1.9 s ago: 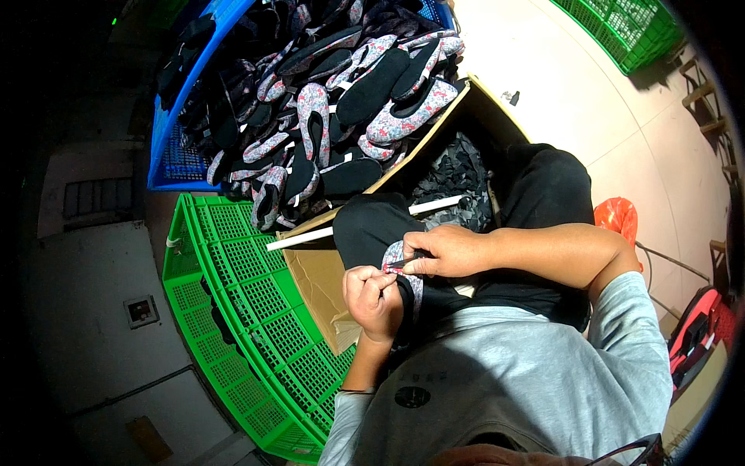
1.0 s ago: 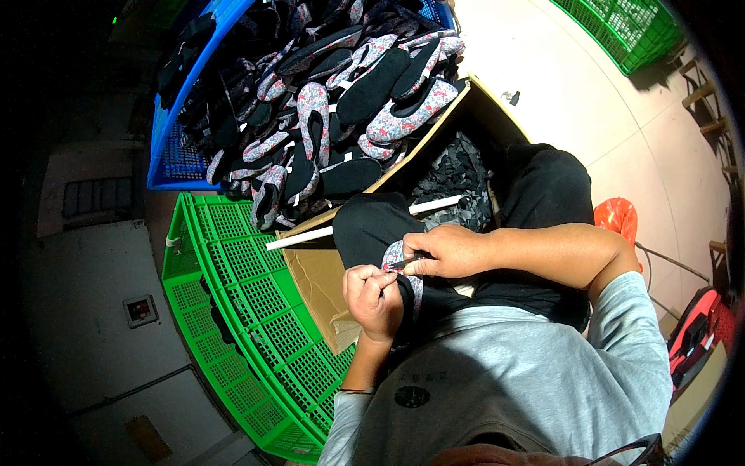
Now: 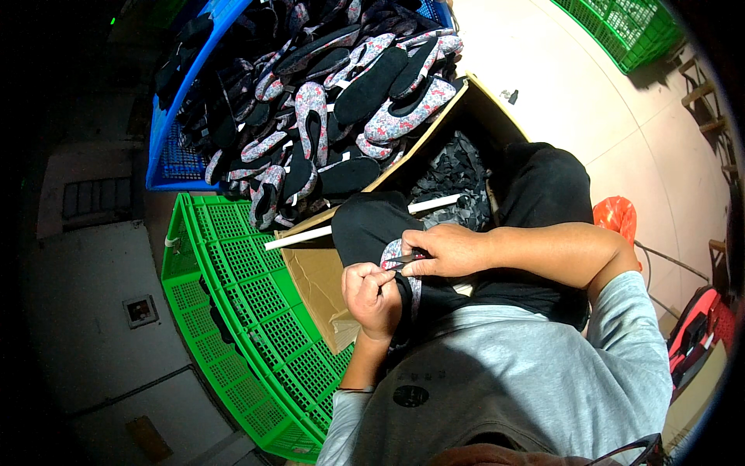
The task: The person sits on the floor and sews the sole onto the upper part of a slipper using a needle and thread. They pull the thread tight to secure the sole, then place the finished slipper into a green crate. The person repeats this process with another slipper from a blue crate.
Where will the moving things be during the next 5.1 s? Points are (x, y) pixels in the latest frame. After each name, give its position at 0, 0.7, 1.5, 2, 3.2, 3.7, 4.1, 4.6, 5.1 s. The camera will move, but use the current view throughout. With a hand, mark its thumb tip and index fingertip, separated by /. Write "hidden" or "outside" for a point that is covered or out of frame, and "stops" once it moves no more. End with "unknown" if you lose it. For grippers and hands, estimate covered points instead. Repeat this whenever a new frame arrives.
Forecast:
small black thread snips: (407, 259) (408, 258) (408, 257) (408, 256) (407, 251) (405, 255) (405, 259) (406, 261) (410, 230)
right hand: (407, 275)/(412, 253) (408, 275)/(411, 253) (408, 274)/(411, 254) (408, 272)/(413, 252) (405, 265)/(409, 246) (406, 267)/(410, 249) (408, 272)/(413, 255) (408, 273)/(414, 257) (405, 242)/(410, 232)

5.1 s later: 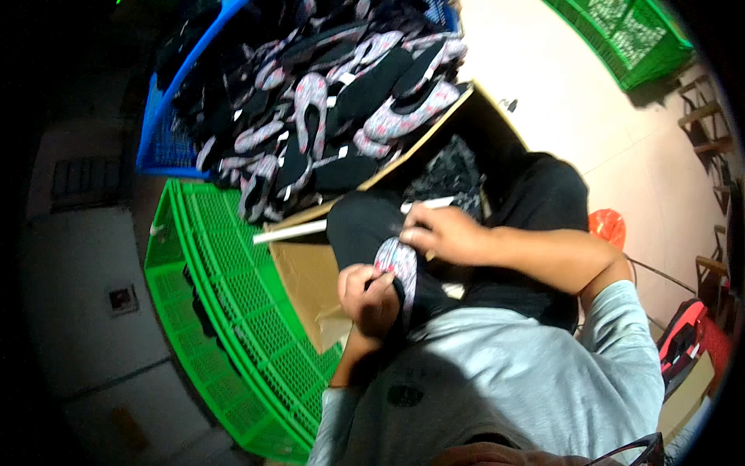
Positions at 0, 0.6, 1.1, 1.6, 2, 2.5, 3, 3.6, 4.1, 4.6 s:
floral slipper with black sole: (400, 282) (399, 296) (391, 281) (401, 284) (402, 267) (403, 298) (393, 306) (406, 280) (403, 296) (395, 298)
small black thread snips: (407, 231) (402, 227) (398, 220) (392, 210) (397, 202) (414, 238) (400, 243) (405, 229) (409, 218) (411, 239)
left hand: (382, 279)/(387, 277) (383, 273)/(377, 260) (369, 248)/(359, 237) (378, 234)/(377, 219) (376, 224)/(366, 203) (380, 280)/(376, 259) (379, 284)/(390, 274) (379, 271)/(393, 247) (388, 264)/(358, 238) (364, 268)/(338, 249)
right hand: (402, 242)/(407, 233) (396, 247)/(403, 226) (388, 251)/(382, 208) (396, 225)/(380, 200) (403, 210)/(397, 191) (420, 252)/(406, 244) (394, 268)/(392, 265) (394, 247)/(384, 241) (391, 238)/(396, 235) (398, 256)/(400, 253)

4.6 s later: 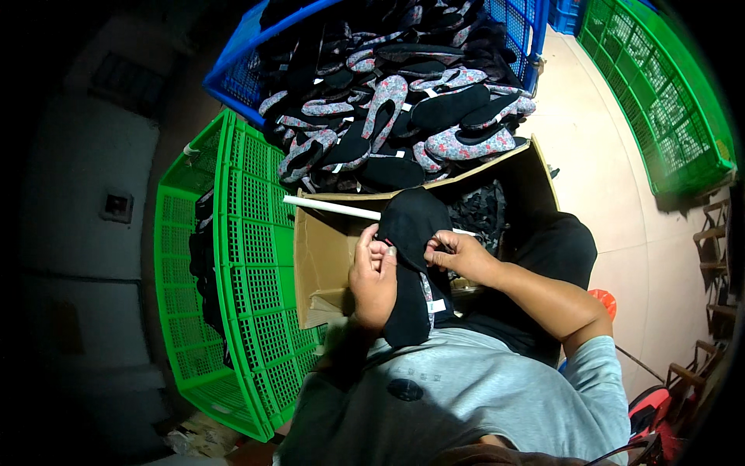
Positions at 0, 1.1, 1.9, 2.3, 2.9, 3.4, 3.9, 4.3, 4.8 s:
small black thread snips: (443, 246) (432, 258) (443, 244) (441, 242) (426, 256) (418, 255) stops
left hand: (395, 254)/(380, 228) (383, 258)/(382, 249) (388, 258)/(385, 242) (401, 261)/(403, 250) (393, 256)/(390, 254) (403, 259)/(398, 257) (408, 261)/(402, 259) stops
right hand: (427, 256)/(428, 255) (426, 272)/(430, 264) (429, 261)/(437, 251) (433, 247)/(431, 250) (429, 266)/(429, 246) (424, 265)/(429, 251) stops

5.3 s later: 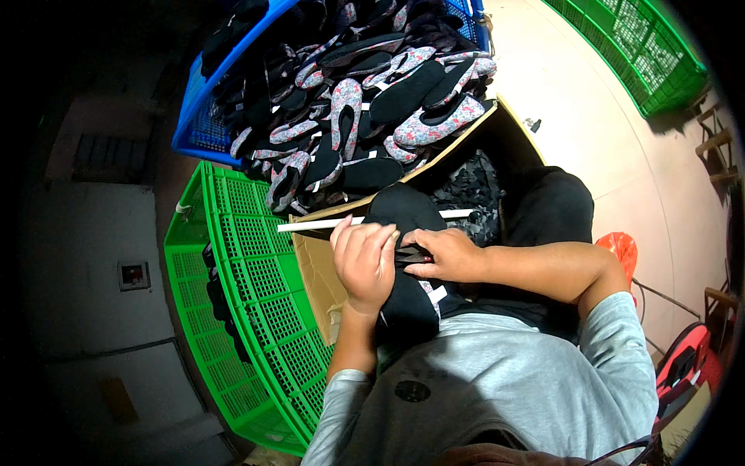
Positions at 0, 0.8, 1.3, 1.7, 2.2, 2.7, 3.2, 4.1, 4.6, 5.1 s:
floral slipper with black sole: (409, 288) (402, 282) (440, 229) (481, 212) (487, 215) (485, 217) (489, 209) (499, 206) (485, 188) (470, 194)
small black thread snips: (412, 254) (414, 247) (460, 180) hidden hidden hidden hidden hidden hidden hidden
left hand: (395, 236)/(393, 228) (367, 230)/(363, 218) (380, 342)/(394, 343) (372, 291)/(384, 291) (353, 237)/(367, 232) (350, 245)/(364, 239) (351, 257)/(364, 252) (429, 394)/(437, 392) (437, 399)/(446, 398) (420, 386)/(426, 389)
right hand: (411, 272)/(408, 243) (415, 260)/(417, 234) (449, 197)/(446, 184) (461, 196)/(454, 191) (467, 200)/(459, 196) (465, 198)/(456, 198) (473, 188)/(463, 199) (469, 181)/(460, 193) (464, 163)/(454, 173) (449, 162)/(438, 155)

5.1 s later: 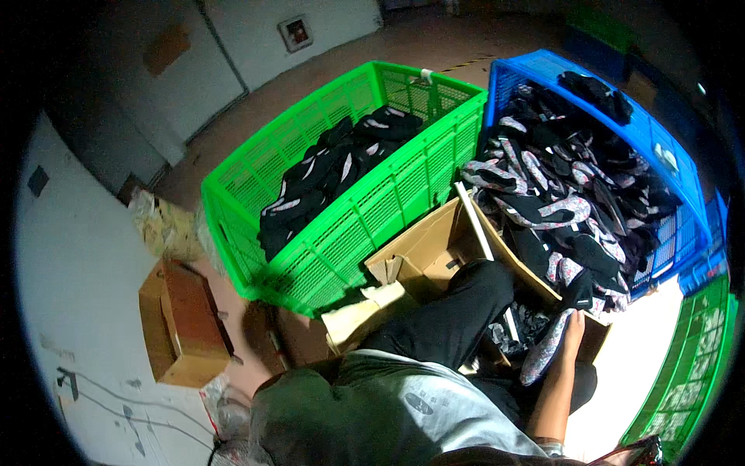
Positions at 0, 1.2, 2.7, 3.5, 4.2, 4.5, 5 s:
floral slipper with black sole: (553, 333) (543, 316) (536, 312) (545, 310) (527, 277) (522, 255) (524, 249)
left hand: (354, 364)/(352, 370) (552, 289)/(561, 295) (547, 280)/(554, 287) (545, 296)/(548, 293) (531, 249)/(544, 261) (522, 234)/(527, 234) (524, 235)/(525, 235)
right hand: (572, 309)/(571, 299) (561, 300)/(558, 291) (553, 293)/(548, 283) (561, 297)/(561, 288) (555, 282)/(553, 280) (547, 287)/(547, 281) (548, 284)/(542, 282)

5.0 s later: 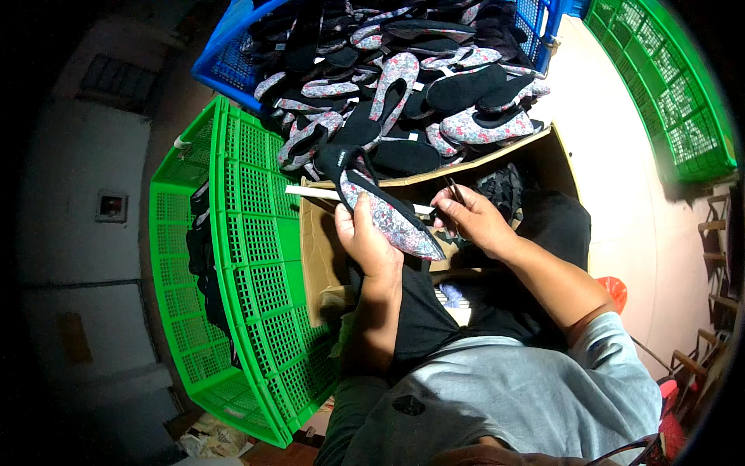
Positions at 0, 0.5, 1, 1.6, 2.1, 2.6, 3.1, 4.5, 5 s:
floral slipper with black sole: (377, 206) (384, 199) (375, 207) (373, 208) (371, 208) (374, 208) (373, 207) (383, 208) (364, 199)
small black thread snips: (455, 193) (445, 215) (456, 197) (433, 218) (430, 222) (429, 223) (429, 222) (451, 212) (454, 236)
left hand: (361, 195)/(362, 193) (380, 197)/(381, 202) (361, 196)/(363, 202) (353, 193)/(356, 199) (357, 195)/(359, 201) (361, 195)/(364, 201) (362, 195)/(364, 199) (367, 194)/(370, 193) (333, 200)/(347, 181)
right hand: (441, 202)/(435, 204) (426, 227)/(430, 221) (438, 203)/(435, 203) (431, 234)/(429, 212) (429, 239)/(427, 217) (429, 238)/(426, 216) (430, 236)/(427, 218) (431, 224)/(437, 219) (449, 250)/(455, 240)

